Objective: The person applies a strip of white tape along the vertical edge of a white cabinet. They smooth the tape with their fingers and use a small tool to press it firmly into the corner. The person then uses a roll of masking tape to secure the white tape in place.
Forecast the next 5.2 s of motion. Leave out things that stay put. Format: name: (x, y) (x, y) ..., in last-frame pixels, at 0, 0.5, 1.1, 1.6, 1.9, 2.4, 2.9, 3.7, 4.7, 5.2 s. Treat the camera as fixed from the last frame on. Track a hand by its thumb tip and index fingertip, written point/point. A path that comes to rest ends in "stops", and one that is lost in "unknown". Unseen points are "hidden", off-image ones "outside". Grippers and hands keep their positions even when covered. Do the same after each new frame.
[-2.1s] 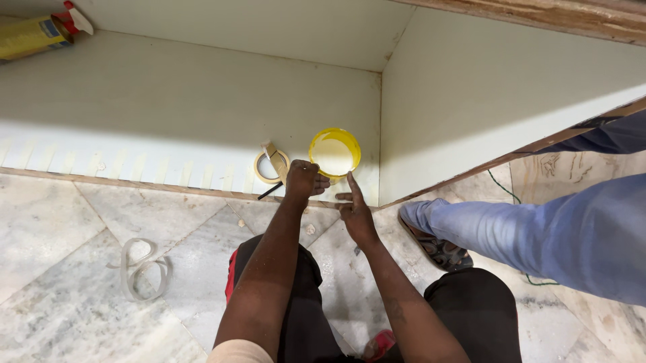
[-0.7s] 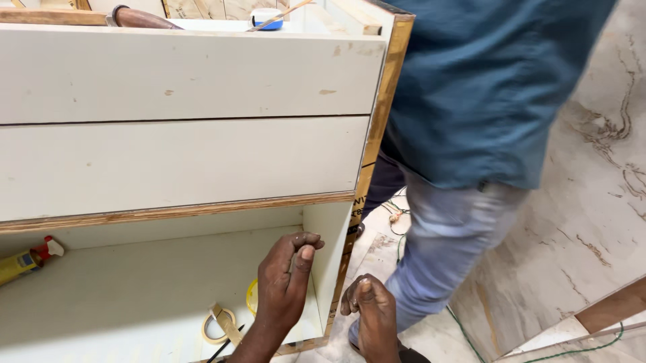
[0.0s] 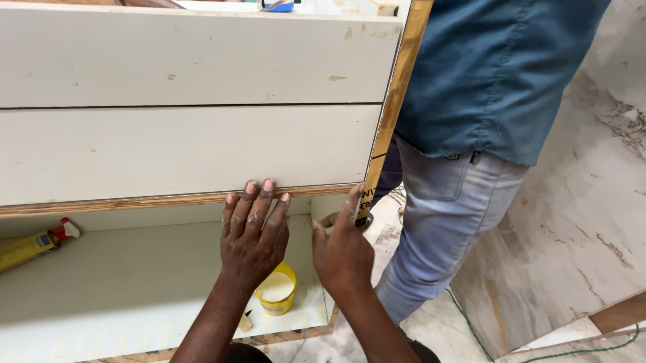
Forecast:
left hand: (283, 215)/(286, 195) (345, 212)/(348, 195) (359, 189)/(360, 190) (357, 185)/(353, 195) (360, 188)/(358, 184) (360, 186)/(358, 186) (360, 187)/(358, 185) (327, 212)/(326, 225) (340, 218)/(349, 189) (343, 220)/(342, 192)
right hand: (316, 227)/(361, 188) (348, 262)/(357, 236) (360, 297)/(364, 275) (357, 294)/(360, 272) (349, 296)/(351, 272) (350, 296)/(352, 272) (352, 277)/(357, 256) (371, 253)/(367, 256) (374, 242)/(403, 201) (379, 236)/(410, 196)

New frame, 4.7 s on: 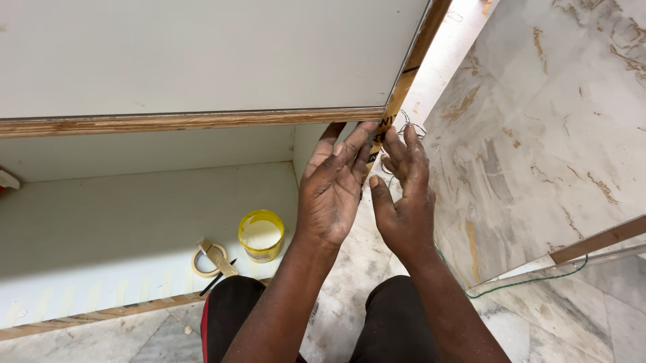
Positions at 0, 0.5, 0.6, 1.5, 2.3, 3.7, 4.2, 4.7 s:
flat tan glue spreader strip: (218, 259) (218, 259) (218, 259) (218, 259) (218, 259) (206, 255) (233, 229) (234, 221)
left hand: (342, 149)/(348, 119) (345, 151)/(337, 123) (340, 151)/(329, 126) (217, 228)/(222, 243) (205, 261)/(206, 265) (227, 273)/(231, 278) (253, 261)/(256, 265) (202, 229)/(209, 228)
right hand: (375, 178)/(412, 130) (380, 172)/(420, 124) (384, 169)/(422, 123) (307, 263)/(307, 261) (299, 318)/(298, 315) (320, 318)/(321, 318) stops

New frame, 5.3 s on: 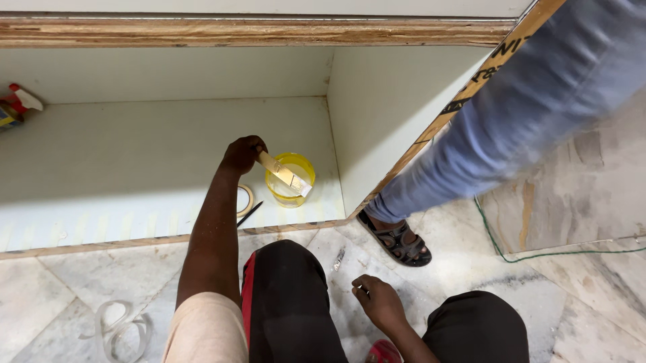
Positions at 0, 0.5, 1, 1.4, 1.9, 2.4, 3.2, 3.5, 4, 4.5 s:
roll of masking tape: (238, 201) (238, 201) (229, 188) (301, 222) (348, 225) (353, 224) (376, 237) (387, 227) (445, 220) (474, 231)
left hand: (260, 146)/(264, 151) (255, 161)/(248, 156) (228, 192)/(229, 194) (265, 213)/(295, 209) (332, 236)/(339, 202) (333, 226)/(343, 202) (361, 224)/(357, 215) (410, 250)/(409, 237) (452, 234)/(455, 238) (448, 220)/(458, 230)
right hand: (354, 290)/(356, 285) (349, 278)/(352, 275) (349, 253)/(349, 266) (352, 230)/(353, 248) (380, 244)/(375, 234) (409, 232)/(394, 231) (445, 224)/(436, 246) (461, 236)/(433, 227) (446, 312)/(488, 257) (492, 326)/(499, 253)

